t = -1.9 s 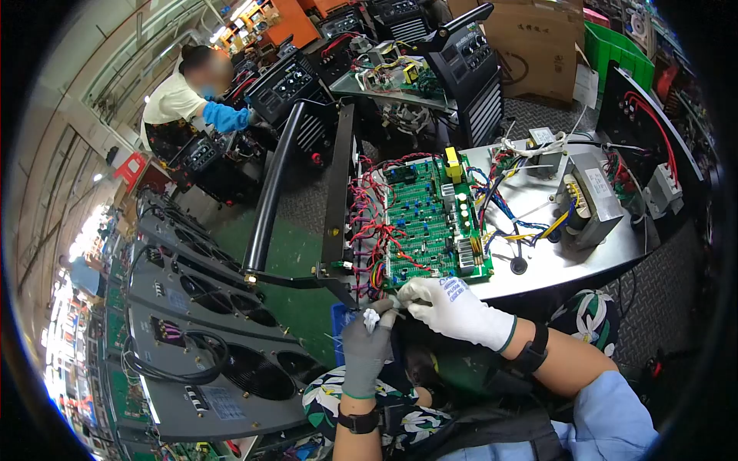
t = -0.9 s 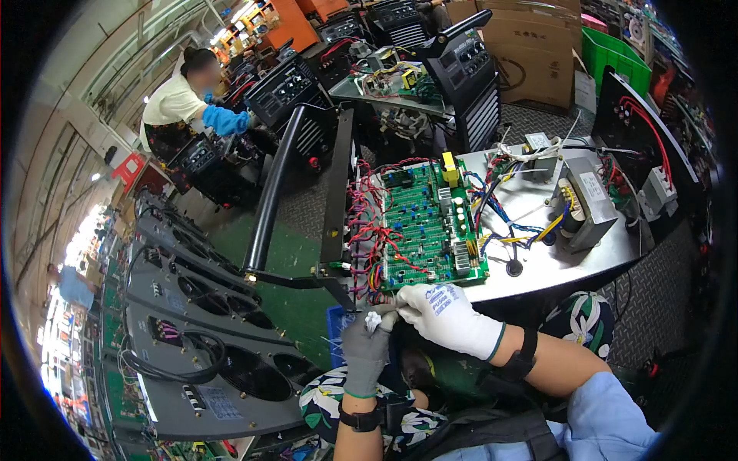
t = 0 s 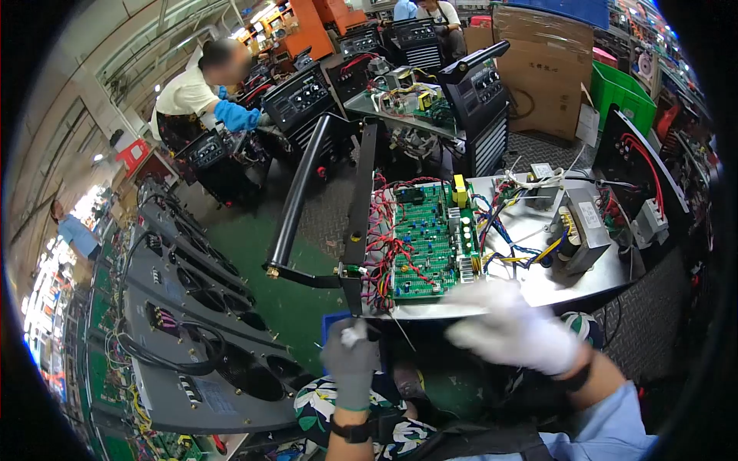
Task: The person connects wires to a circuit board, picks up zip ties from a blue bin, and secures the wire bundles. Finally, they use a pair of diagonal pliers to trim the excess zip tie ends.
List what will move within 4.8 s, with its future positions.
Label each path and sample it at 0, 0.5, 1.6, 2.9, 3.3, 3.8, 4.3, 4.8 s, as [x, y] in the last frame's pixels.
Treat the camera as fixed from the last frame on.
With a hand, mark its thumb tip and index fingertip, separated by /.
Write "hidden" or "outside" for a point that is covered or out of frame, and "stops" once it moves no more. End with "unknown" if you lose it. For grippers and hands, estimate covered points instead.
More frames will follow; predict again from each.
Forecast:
open welding machine chassis: [494, 242] [515, 245] [543, 261] [512, 237] stops
bunch of white zip ties: [352, 335] [361, 293] [390, 252] [466, 310] [437, 323] [402, 265] [440, 282] [402, 290]
single white zip tie: hidden hidden hidden hidden [467, 303] [405, 241] [447, 263] [405, 265]
left hand: [368, 328]/[360, 319] [364, 288]/[344, 280] [394, 251]/[379, 241] [467, 330]/[471, 328] [464, 321]/[469, 320] [416, 249]/[411, 245] [443, 279]/[440, 266] [406, 276]/[401, 266]
right hand: [452, 346]/[449, 330] [683, 218]/[690, 185] unknown

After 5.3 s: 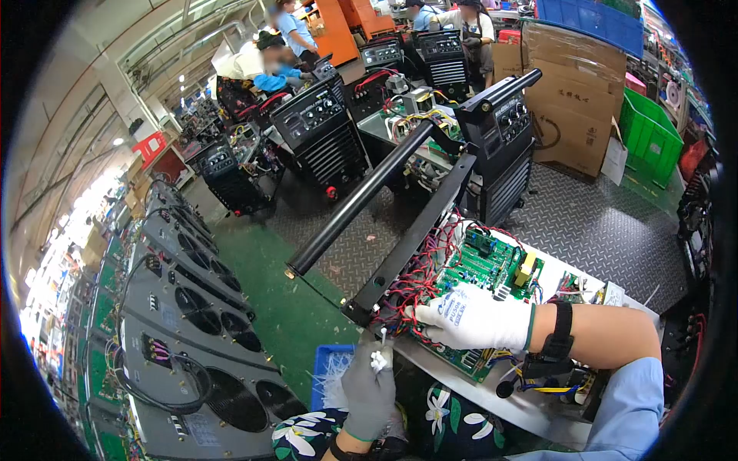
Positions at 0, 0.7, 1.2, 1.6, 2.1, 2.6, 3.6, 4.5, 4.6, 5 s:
bunch of white zip ties: [378, 361] [386, 347] [385, 379] [408, 364] [397, 359] [395, 347] [391, 344] [397, 346] stops
single white zip tie: [383, 337] [402, 325] [396, 352] [418, 348] [411, 340] [412, 332] hidden hidden hidden hidden
left hand: [388, 359]/[384, 348] [412, 342]/[417, 341] [404, 362]/[401, 345] [421, 366]/[413, 346] [420, 354]/[433, 362] [418, 341]/[428, 350] [416, 332]/[416, 329] [417, 337]/[422, 337] stops
right hand: [433, 335]/[429, 322] [431, 324]/[420, 304] [422, 320]/[415, 308] [416, 325]/[414, 316] [414, 325]/[403, 313] [420, 323]/[409, 311] [407, 324]/[405, 310] [421, 326]/[415, 309] [423, 329]/[415, 312] [421, 328]/[404, 306]

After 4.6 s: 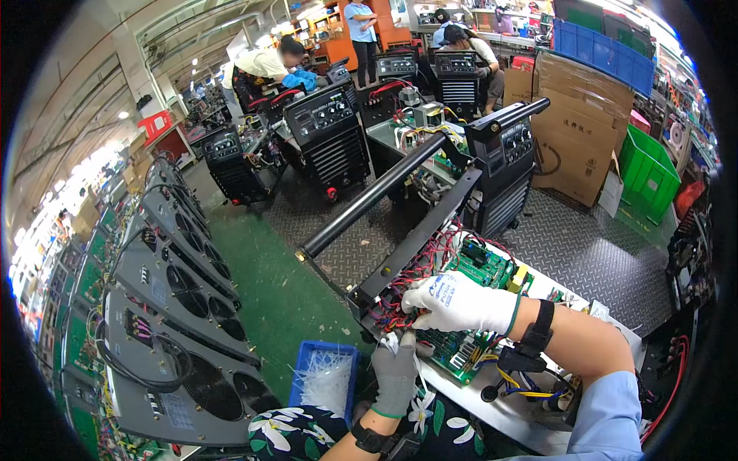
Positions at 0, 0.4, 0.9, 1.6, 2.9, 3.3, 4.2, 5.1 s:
bunch of white zip ties: [390, 341] [390, 342] [390, 345] [358, 346] [387, 339] [386, 348] stops
single white zip tie: hidden hidden hidden [371, 319] [402, 329] stops
left hand: [412, 335]/[416, 336] [410, 336]/[412, 334] [412, 337]/[414, 335] [377, 337]/[379, 331] [408, 341]/[411, 342] [405, 337]/[409, 341] stops
right hand: [419, 326]/[412, 309] [417, 325]/[402, 303] [414, 330]/[396, 307] [411, 325]/[395, 310] [413, 323]/[401, 309] [401, 309]/[412, 313] [403, 315]/[398, 305] [403, 311]/[402, 309]

